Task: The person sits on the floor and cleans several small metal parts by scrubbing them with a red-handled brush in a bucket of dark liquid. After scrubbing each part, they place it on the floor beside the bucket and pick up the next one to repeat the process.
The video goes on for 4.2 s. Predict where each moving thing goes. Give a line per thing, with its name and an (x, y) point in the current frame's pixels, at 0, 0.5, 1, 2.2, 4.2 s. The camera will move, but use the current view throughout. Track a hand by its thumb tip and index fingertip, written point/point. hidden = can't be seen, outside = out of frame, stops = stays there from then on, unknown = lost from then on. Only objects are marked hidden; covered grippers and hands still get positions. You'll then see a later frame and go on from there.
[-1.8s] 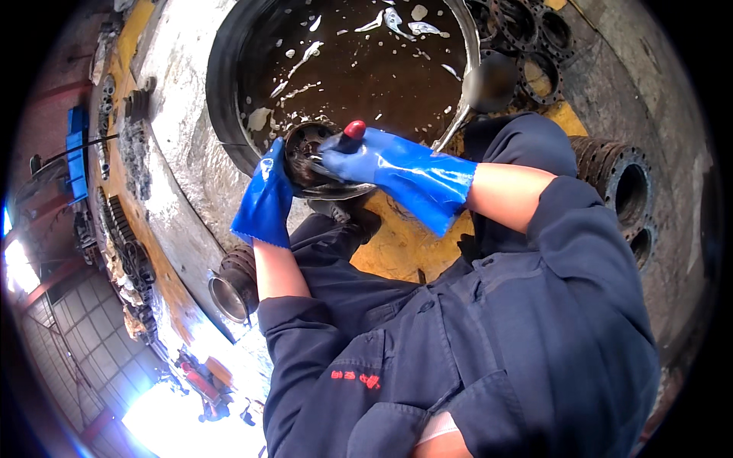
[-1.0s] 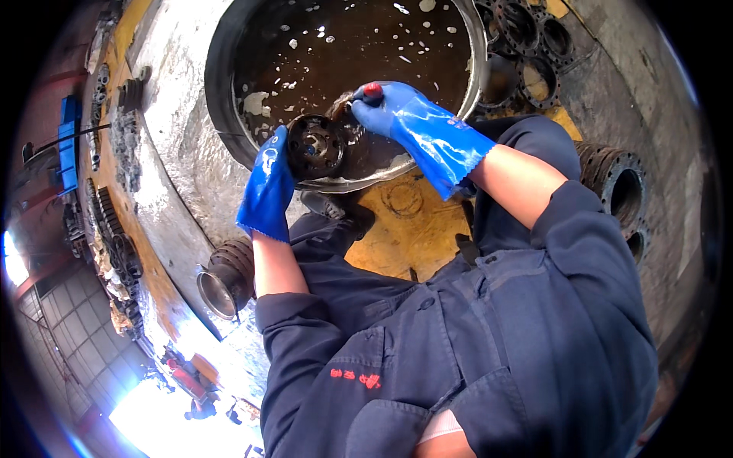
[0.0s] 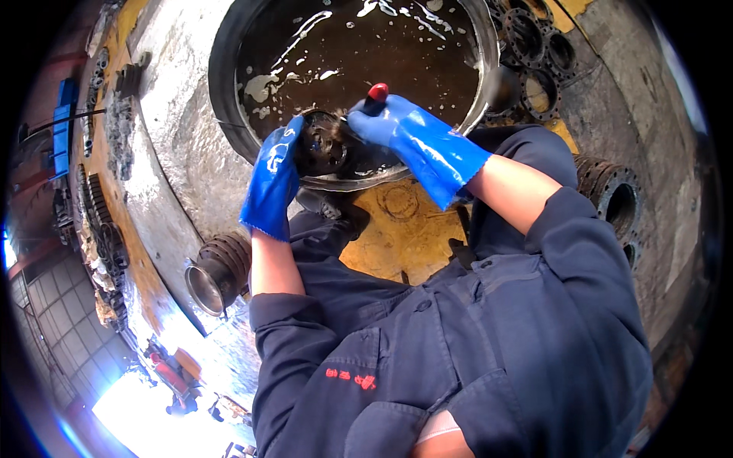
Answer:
red-tipped brush: (365, 112) (351, 159) (364, 101) (351, 119) (338, 125)
left hand: (309, 139)/(304, 126) (304, 114)/(299, 126) (315, 114)/(299, 118) (318, 125)/(299, 124) (311, 103)/(287, 108)
right hand: (350, 117)/(355, 127) (344, 154)/(326, 136) (340, 106)/(343, 117) (340, 139)/(341, 137) (342, 127)/(343, 120)

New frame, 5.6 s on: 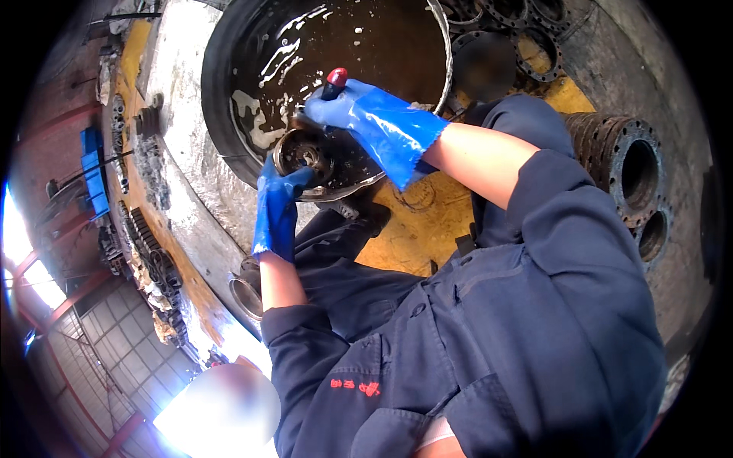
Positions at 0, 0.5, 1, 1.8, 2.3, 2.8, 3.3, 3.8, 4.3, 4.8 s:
red-tipped brush: (325, 97) (336, 106) (318, 140) (337, 123) (318, 133) (319, 115) (325, 111) (327, 109) (296, 122) (295, 127)
left hand: (313, 171)/(296, 140) (310, 167)/(295, 146) (295, 142)/(287, 133) (296, 136)/(289, 131) (297, 143)/(292, 139) (305, 153)/(305, 143) (293, 154)/(291, 137) (308, 144)/(302, 145) (294, 165)/(298, 150) (292, 166)/(295, 152)
right hand: (311, 114)/(315, 123) (326, 113)/(338, 119) (308, 151)/(314, 164) (327, 137)/(338, 139) (320, 138)/(322, 128) (318, 125)/(324, 119) (319, 126)/(326, 126) (324, 115)/(335, 112) (281, 137)/(282, 144) (276, 123)/(282, 134)

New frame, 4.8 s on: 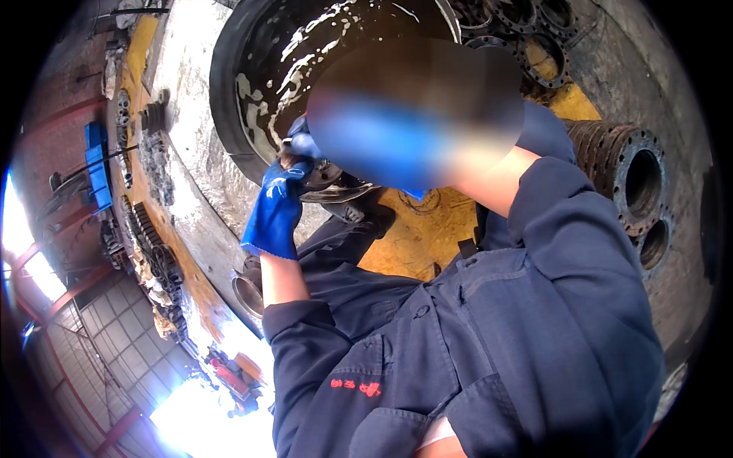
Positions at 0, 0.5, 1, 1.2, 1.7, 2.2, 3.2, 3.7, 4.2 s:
red-tipped brush: (299, 137) (328, 114) (335, 129) (332, 134) (313, 145) (346, 104) (332, 132) (333, 130) (324, 148)
left hand: (297, 175)/(300, 162) (279, 158)/(291, 154) (282, 162)/(296, 154) (286, 159)/(300, 154) (300, 149)/(305, 150) (304, 148)/(304, 147) (300, 146)/(305, 147) (306, 159)/(291, 159) (304, 156)/(293, 157)
right hand: (281, 134)/(286, 144) (321, 132)/(326, 137) (330, 139)/(336, 134) (335, 143)/(329, 134) (315, 156)/(320, 152) (339, 123)/(349, 122) (322, 146)/(327, 152) (331, 139)/(338, 127) (326, 162)/(327, 153)

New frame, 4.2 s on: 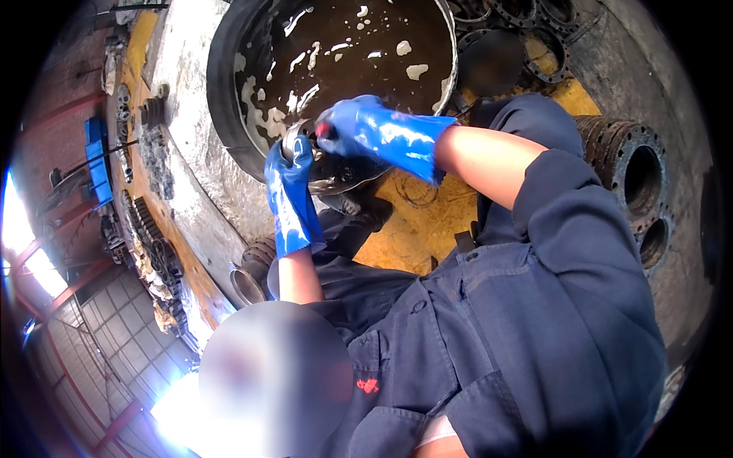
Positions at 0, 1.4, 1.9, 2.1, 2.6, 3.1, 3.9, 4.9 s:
red-tipped brush: (323, 134) (320, 140) (321, 141) (325, 106) (325, 118) (319, 128) (324, 128) (332, 108)
left hand: (302, 141)/(292, 142) (301, 146)/(287, 147) (304, 138)/(294, 141) (305, 129)/(298, 139) (299, 117)/(289, 128) (300, 115)/(291, 125) (300, 143)/(282, 144) (296, 120)/(289, 131)
right hand: (324, 148)/(325, 139) (323, 149)/(326, 137) (327, 149)/(329, 140) (332, 122)/(336, 116) (321, 138)/(327, 138) (323, 146)/(326, 143) (321, 146)/(327, 139) (328, 121)/(338, 123)

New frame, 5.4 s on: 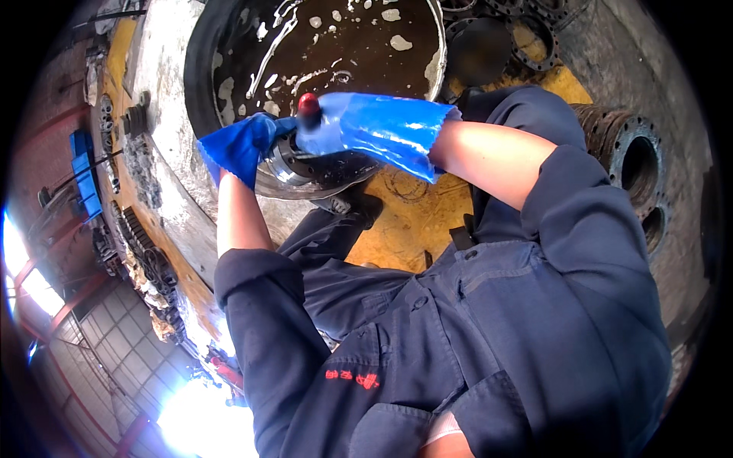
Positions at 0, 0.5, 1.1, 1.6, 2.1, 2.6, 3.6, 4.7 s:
red-tipped brush: (309, 121) (323, 96) (317, 109) (313, 114) (319, 100) (313, 106) (315, 80) (324, 88)
left hand: (281, 117)/(272, 128) (279, 139)/(279, 142) (295, 145)/(282, 149) (291, 142)/(287, 147) (289, 140)/(285, 139) (294, 144)/(285, 144) (299, 169)/(282, 143) (303, 159)/(300, 146)
right hand: (310, 137)/(318, 140) (325, 108)/(334, 105) (326, 120)/(323, 113) (301, 136)/(314, 134) (310, 119)/(319, 121) (323, 131)/(320, 130) (307, 96)/(314, 100) (320, 96)/(327, 98)

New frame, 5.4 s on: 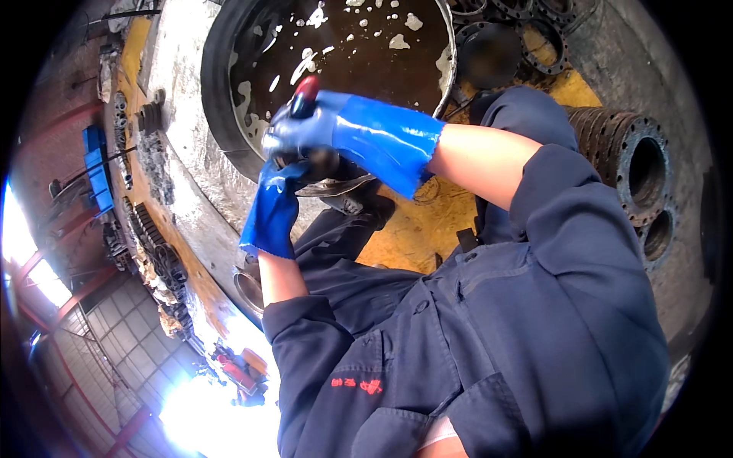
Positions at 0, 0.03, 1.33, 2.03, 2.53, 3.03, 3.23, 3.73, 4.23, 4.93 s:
red-tipped brush: (298, 112) (296, 124) (322, 118) (328, 98) (333, 94) (334, 104) (338, 101) (284, 127) (332, 90) (338, 150)
right hand: (281, 133)/(287, 135) (277, 141)/(281, 143) (305, 132)/(313, 142) (312, 118)/(322, 122) (323, 108)/(332, 114) (325, 122)/(335, 123) (334, 117)/(343, 118) (277, 148)/(289, 145) (324, 108)/(330, 110) (334, 163)/(336, 158)

